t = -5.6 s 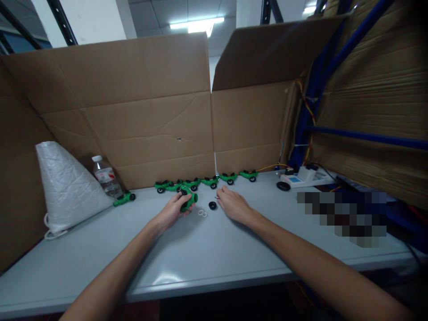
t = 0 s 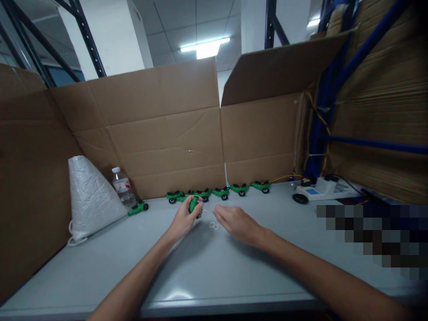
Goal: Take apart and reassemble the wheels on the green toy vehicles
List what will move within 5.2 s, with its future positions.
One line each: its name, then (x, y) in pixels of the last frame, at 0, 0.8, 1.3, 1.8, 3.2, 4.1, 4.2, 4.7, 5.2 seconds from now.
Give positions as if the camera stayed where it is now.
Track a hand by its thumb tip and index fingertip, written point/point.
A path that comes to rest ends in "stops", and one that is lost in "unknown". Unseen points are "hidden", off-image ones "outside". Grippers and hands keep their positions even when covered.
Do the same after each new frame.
purple and red handled screwdriver: (214, 211) (215, 209) (219, 204) (220, 202) (226, 202) (221, 205) (219, 205) (220, 210) (218, 208)
left hand: (204, 203)/(203, 200) (204, 201)/(201, 195) (201, 198)/(197, 191) (201, 198)/(201, 194) (205, 198)/(203, 195) (203, 199)/(200, 196) (201, 197)/(199, 195) (200, 195)/(202, 196) (202, 196)/(203, 199)
right hand: (215, 216)/(219, 221) (219, 210)/(212, 200) (221, 192)/(221, 207) (221, 203)/(221, 205) (223, 198)/(223, 191) (220, 196)/(219, 203) (218, 201)/(218, 202) (217, 202)/(223, 217) (219, 212)/(225, 218)

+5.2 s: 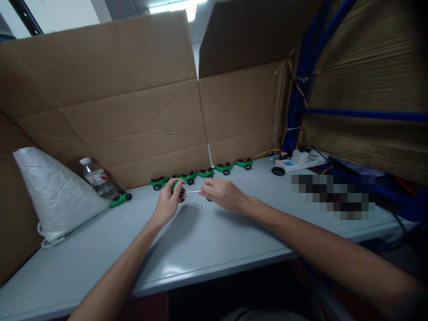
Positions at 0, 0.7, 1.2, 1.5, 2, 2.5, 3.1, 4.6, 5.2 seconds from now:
green toy motorcycle: (178, 189) (177, 191) (174, 189) (171, 188) (171, 187) (175, 190) (174, 191) (190, 203) (190, 201)
left hand: (184, 181)/(186, 184) (189, 187)/(185, 187) (186, 187)/(182, 185) (183, 183)/(179, 184) (175, 179)/(178, 181) (179, 181)/(182, 184) (179, 181)/(182, 186) (190, 188)/(195, 195) (192, 194)/(193, 191)
right hand: (202, 195)/(208, 200) (205, 188)/(201, 186) (203, 180)/(202, 185) (199, 191)/(197, 185) (199, 188)/(197, 183) (202, 185)/(202, 191) (202, 193)/(204, 196) (195, 198)/(197, 203) (197, 197)/(202, 203)

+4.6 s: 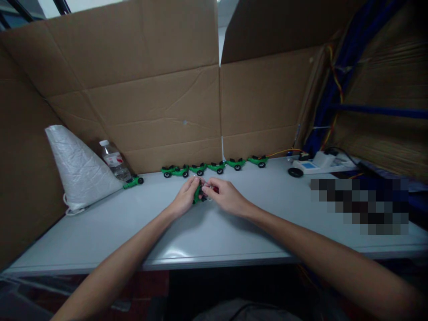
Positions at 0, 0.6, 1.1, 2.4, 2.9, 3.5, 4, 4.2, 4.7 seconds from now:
green toy motorcycle: (198, 192) (198, 190) (198, 191) (197, 191) (197, 192) (197, 192) (196, 190) (196, 190) (189, 185)
left hand: (200, 177)/(204, 185) (201, 183)/(202, 181) (206, 181)/(207, 179) (204, 182)/(207, 179) (205, 183)/(208, 181) (203, 183)/(206, 182) (204, 183)/(205, 180) (204, 182)/(204, 180) (195, 176)/(195, 173)
right hand: (204, 188)/(205, 193) (206, 186)/(210, 193) (206, 188)/(208, 189) (206, 187)/(208, 190) (209, 192)/(208, 191) (207, 195)/(206, 192) (204, 185)/(208, 195) (204, 186)/(211, 193) (212, 191)/(213, 193)

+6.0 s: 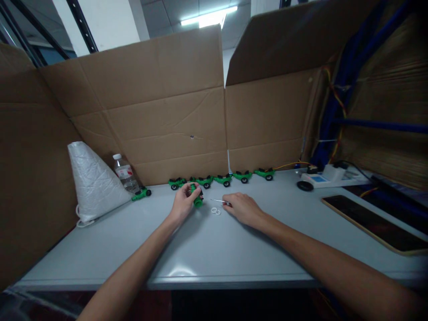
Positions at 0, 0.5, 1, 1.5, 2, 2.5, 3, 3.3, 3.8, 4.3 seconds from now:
green toy motorcycle: (197, 195) (204, 200) (206, 203) (199, 197) (198, 190) (196, 191) (202, 191) (193, 191) (195, 191) (199, 193)
purple and red handled screwdriver: (225, 202) (222, 195) (221, 197) (224, 197) (226, 193) (219, 194) (218, 196) (220, 196) (221, 198) (219, 200)
small black plastic toy part: hidden (209, 198) (214, 197) (217, 200) (220, 203) stops
left hand: (203, 189)/(200, 186) (210, 196)/(208, 190) (214, 200)/(214, 194) (204, 188)/(205, 182) (197, 183)/(200, 181) (192, 180)/(192, 183) (203, 190)/(199, 187) (202, 189)/(197, 185) (206, 190)/(205, 185) (209, 194)/(206, 187)
right hand: (226, 206)/(226, 208) (216, 198)/(217, 199) (215, 200)/(219, 206) (227, 202)/(228, 204) (227, 195)/(228, 200) (220, 195)/(222, 205) (219, 198)/(221, 206) (220, 198)/(223, 207) (218, 198)/(220, 207) (224, 206)/(222, 209)

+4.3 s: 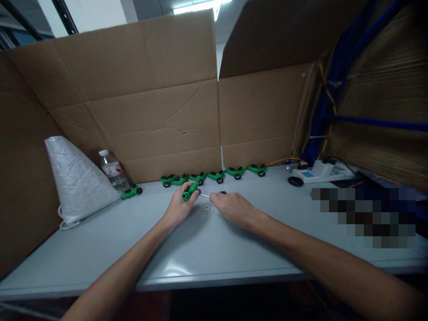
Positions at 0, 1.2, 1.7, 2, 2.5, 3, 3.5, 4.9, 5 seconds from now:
green toy motorcycle: (191, 191) (185, 188) (181, 185) (183, 187) (185, 184) (187, 187) stops
purple and red handled screwdriver: (211, 197) (210, 194) (212, 193) (207, 192) (217, 187) (214, 190) stops
left hand: (201, 191)/(198, 184) (198, 187)/(191, 179) (194, 183)/(186, 175) (196, 184)/(188, 176) (196, 183)/(189, 176) (198, 186)/(191, 178) (200, 191)/(193, 182) stops
right hand: (216, 204)/(214, 207) (209, 193)/(204, 194) (210, 190)/(207, 184) (210, 189)/(206, 192) (214, 190)/(210, 183) (212, 188)/(217, 201) (215, 188)/(218, 197) (213, 194)/(213, 190) (214, 190)/(214, 192)

